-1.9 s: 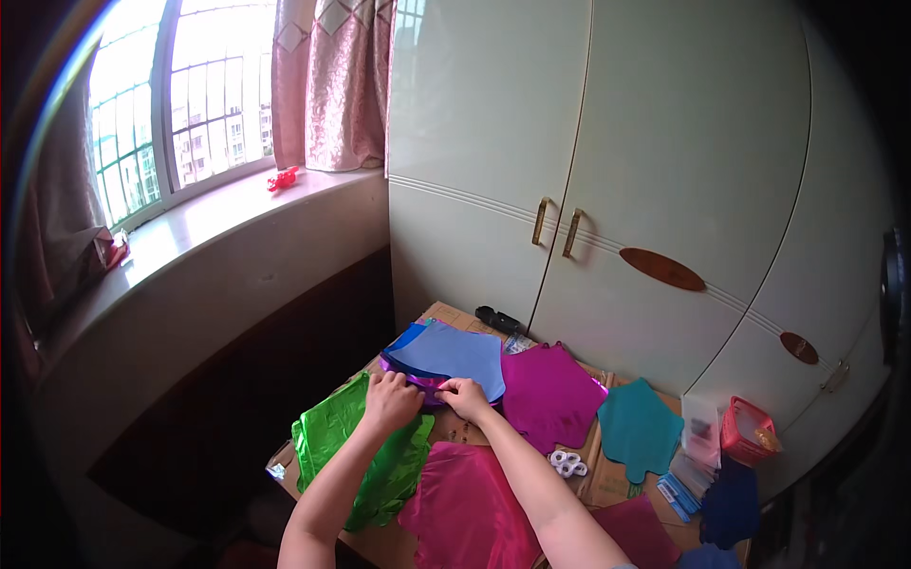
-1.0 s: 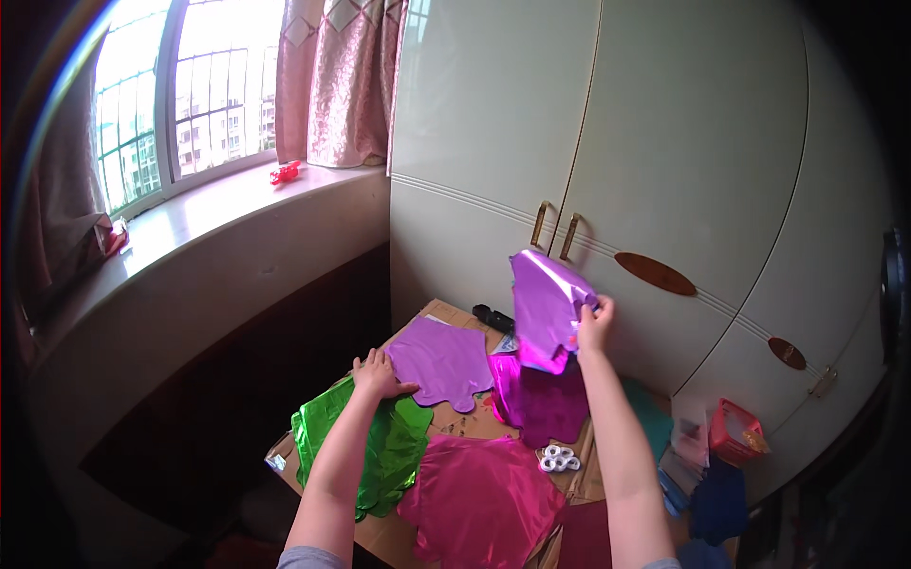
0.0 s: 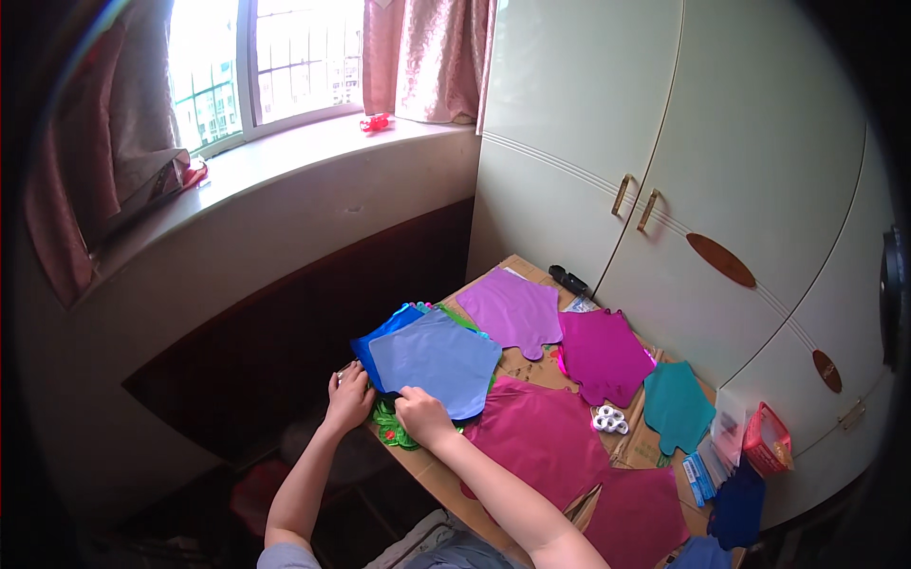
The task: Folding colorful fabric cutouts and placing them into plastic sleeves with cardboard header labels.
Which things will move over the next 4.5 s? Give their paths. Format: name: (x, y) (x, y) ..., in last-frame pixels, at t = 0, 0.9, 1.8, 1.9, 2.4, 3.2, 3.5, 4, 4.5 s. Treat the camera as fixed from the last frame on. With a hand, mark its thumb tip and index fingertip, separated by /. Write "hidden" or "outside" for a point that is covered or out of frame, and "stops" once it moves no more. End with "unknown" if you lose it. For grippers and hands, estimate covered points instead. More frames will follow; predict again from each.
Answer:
stack of foil cutouts, blue on top: (430, 361) (443, 362) (720, 470) (650, 516) (619, 512) (630, 523) (621, 523) (587, 545) (586, 541)
left hand: (373, 390)/(370, 371) (402, 404)/(389, 358) (534, 486)/(547, 438) (596, 529)/(604, 495) (579, 515)/(586, 507) (600, 506)/(591, 504) (546, 559)/(544, 547) outside outside
right hand: (395, 408)/(404, 410) (405, 394)/(409, 393) (662, 516)/(666, 510) (614, 548)/(617, 544) outside/(607, 553) (655, 555)/(669, 540) (657, 527)/(682, 500) (627, 546)/(656, 506) (623, 533)/(652, 512)

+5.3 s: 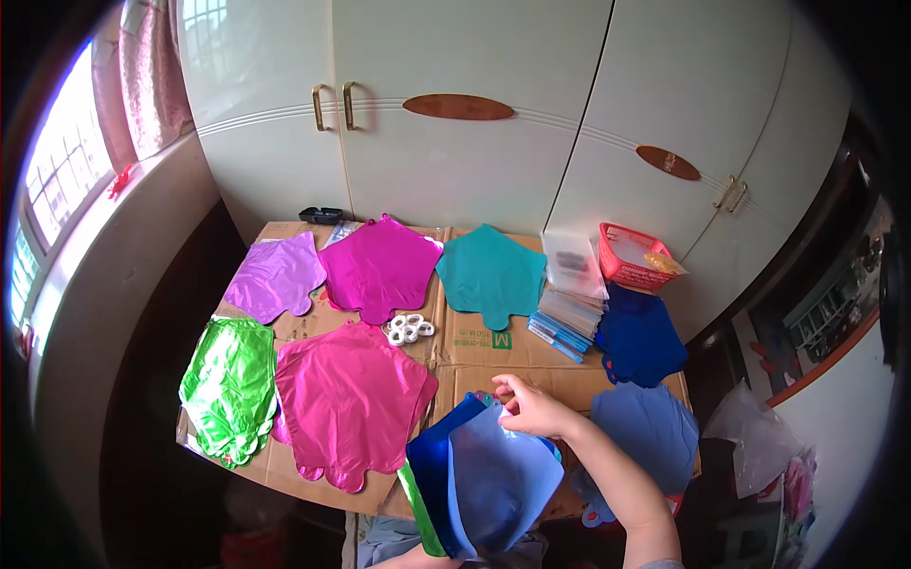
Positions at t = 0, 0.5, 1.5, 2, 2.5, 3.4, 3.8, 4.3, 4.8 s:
stack of foil cutouts, blue on top: (487, 477) (473, 465) (481, 468) (483, 467) (479, 467) (478, 465) (500, 443) (500, 414) (500, 414)
left hand: (473, 549)/(484, 546) (464, 539)/(485, 544) (460, 515)/(491, 533) (466, 517)/(496, 535) (465, 515)/(493, 532) (478, 534)/(486, 539) (496, 515)/(503, 523) (496, 471)/(507, 479) (494, 472)/(506, 484)
right hand: (498, 418)/(495, 381) (474, 404)/(468, 365) (482, 387)/(483, 388) (481, 379)/(494, 385) (475, 383)/(487, 388) (477, 385)/(488, 383) (502, 356)/(512, 357) (512, 346)/(518, 340) (494, 392)/(498, 374)

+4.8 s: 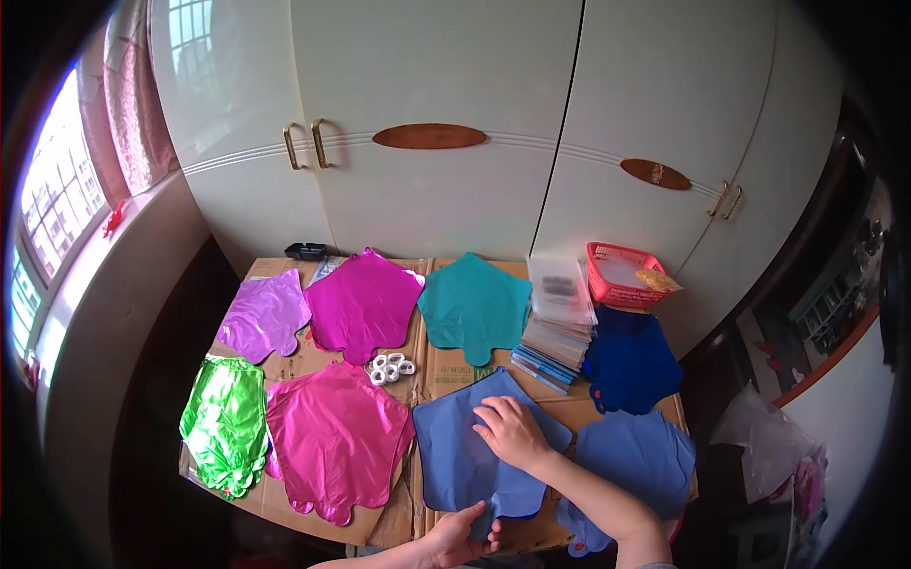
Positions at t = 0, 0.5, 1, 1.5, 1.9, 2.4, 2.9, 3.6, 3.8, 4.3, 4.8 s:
stack of foil cutouts, blue on top: (484, 448) (480, 472) (481, 511) (479, 501) (477, 493) (476, 447) (482, 450) (483, 452) (486, 453) (493, 455) (495, 454)
left hand: (480, 504)/(492, 514) (477, 544)/(485, 555) (466, 558)/outside (453, 539)/(491, 557) (478, 554)/(491, 557) (485, 504)/(493, 515) (485, 506)/(497, 519) (434, 452)/(415, 437) (436, 448)/(421, 443) (463, 456)/(456, 447) (470, 457)/(466, 442)
right hand: (477, 427)/(480, 409) (486, 393)/(495, 375) (478, 430)/(484, 430) (481, 418)/(491, 418) (478, 410)/(491, 415) (478, 374)/(487, 368) (468, 436)/(467, 415) (462, 444)/(458, 415) (457, 451)/(453, 415) (467, 450)/(472, 438) (478, 424)/(481, 418)

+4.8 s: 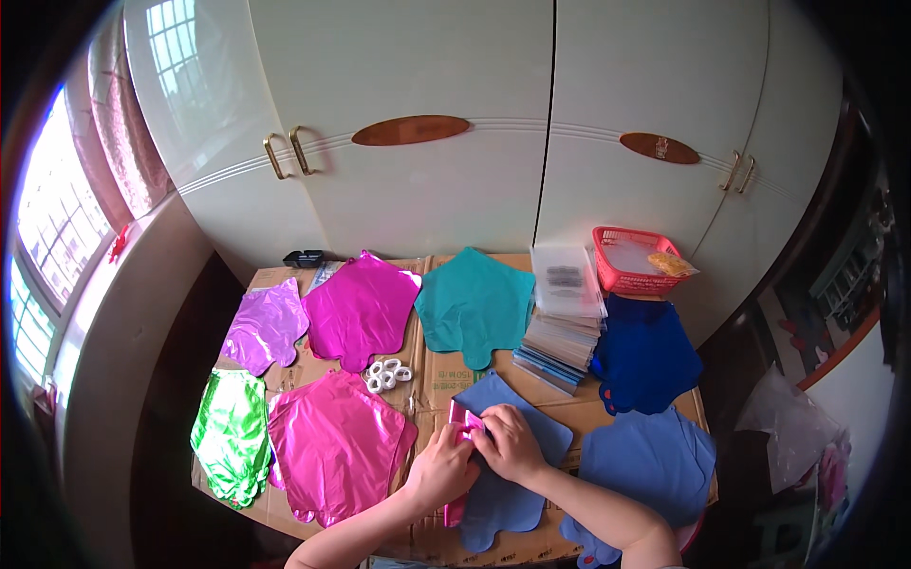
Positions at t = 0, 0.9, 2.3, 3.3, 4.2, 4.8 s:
left hand: (472, 464)/(468, 449) (466, 490)/(470, 424) (462, 423)/(468, 387) (457, 509)/(472, 431) (461, 506)/(495, 441) (467, 514)/(488, 436)
right hand: (480, 430)/(483, 423) (487, 426)/(492, 423) (466, 506)/(466, 482) (461, 517)/(469, 485) (521, 439)/(537, 411) (545, 453)/(555, 450)

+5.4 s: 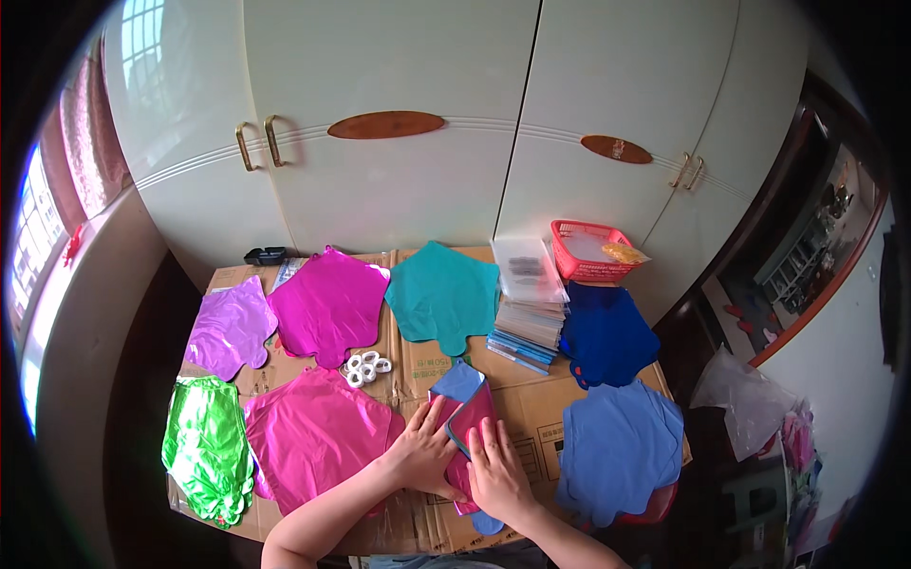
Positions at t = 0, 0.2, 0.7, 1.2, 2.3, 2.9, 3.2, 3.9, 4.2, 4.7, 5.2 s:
left hand: (463, 497)/(458, 429) (460, 483)/(451, 434) (448, 423)/(441, 418) (443, 428)/(439, 421) (477, 416)/(488, 385) (480, 425)/(490, 385) (478, 425)/(491, 383) (478, 422)/(491, 383) (468, 409)/(477, 372) (444, 423)/(416, 380) (445, 408)/(418, 387)
right hand: (470, 465)/(475, 428) (469, 464)/(473, 431) (468, 465)/(468, 436) (466, 469)/(463, 440) (463, 469)/(462, 441) (498, 430)/(492, 418) (494, 463)/(491, 433) (477, 481)/(484, 466) (458, 479)/(463, 460) (462, 480)/(465, 460) (470, 468)/(473, 447)

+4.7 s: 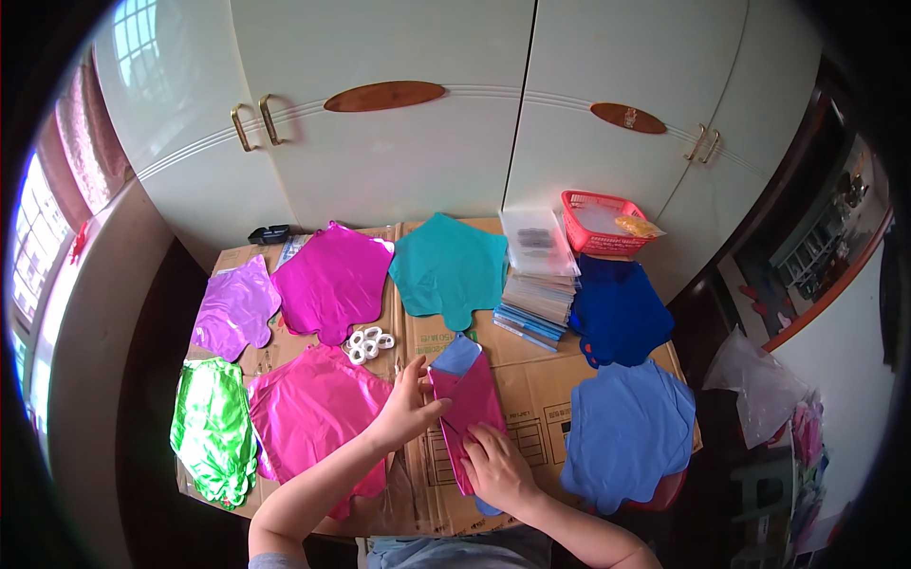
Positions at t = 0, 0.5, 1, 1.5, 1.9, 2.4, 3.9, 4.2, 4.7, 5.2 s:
stack of foil cutouts, blue on top: (468, 415) (476, 408) (474, 409) (474, 408) (477, 408) (478, 406) (480, 414) (474, 401) (470, 395) (483, 426)
left hand: (448, 401)/(420, 356) (450, 385)/(423, 363) (438, 362)/(404, 335) (451, 366)/(421, 355) (461, 406)/(438, 385) (459, 417)/(448, 397) (456, 415)/(450, 408) (455, 413)/(442, 404) (455, 412)/(441, 401) (448, 420)/(459, 409)
right hand: (465, 460)/(468, 440) (473, 448)/(477, 427) (473, 447)/(475, 427) (473, 448)/(476, 426) (473, 448)/(475, 426) (474, 448)/(473, 423) (472, 438)/(493, 406) stops

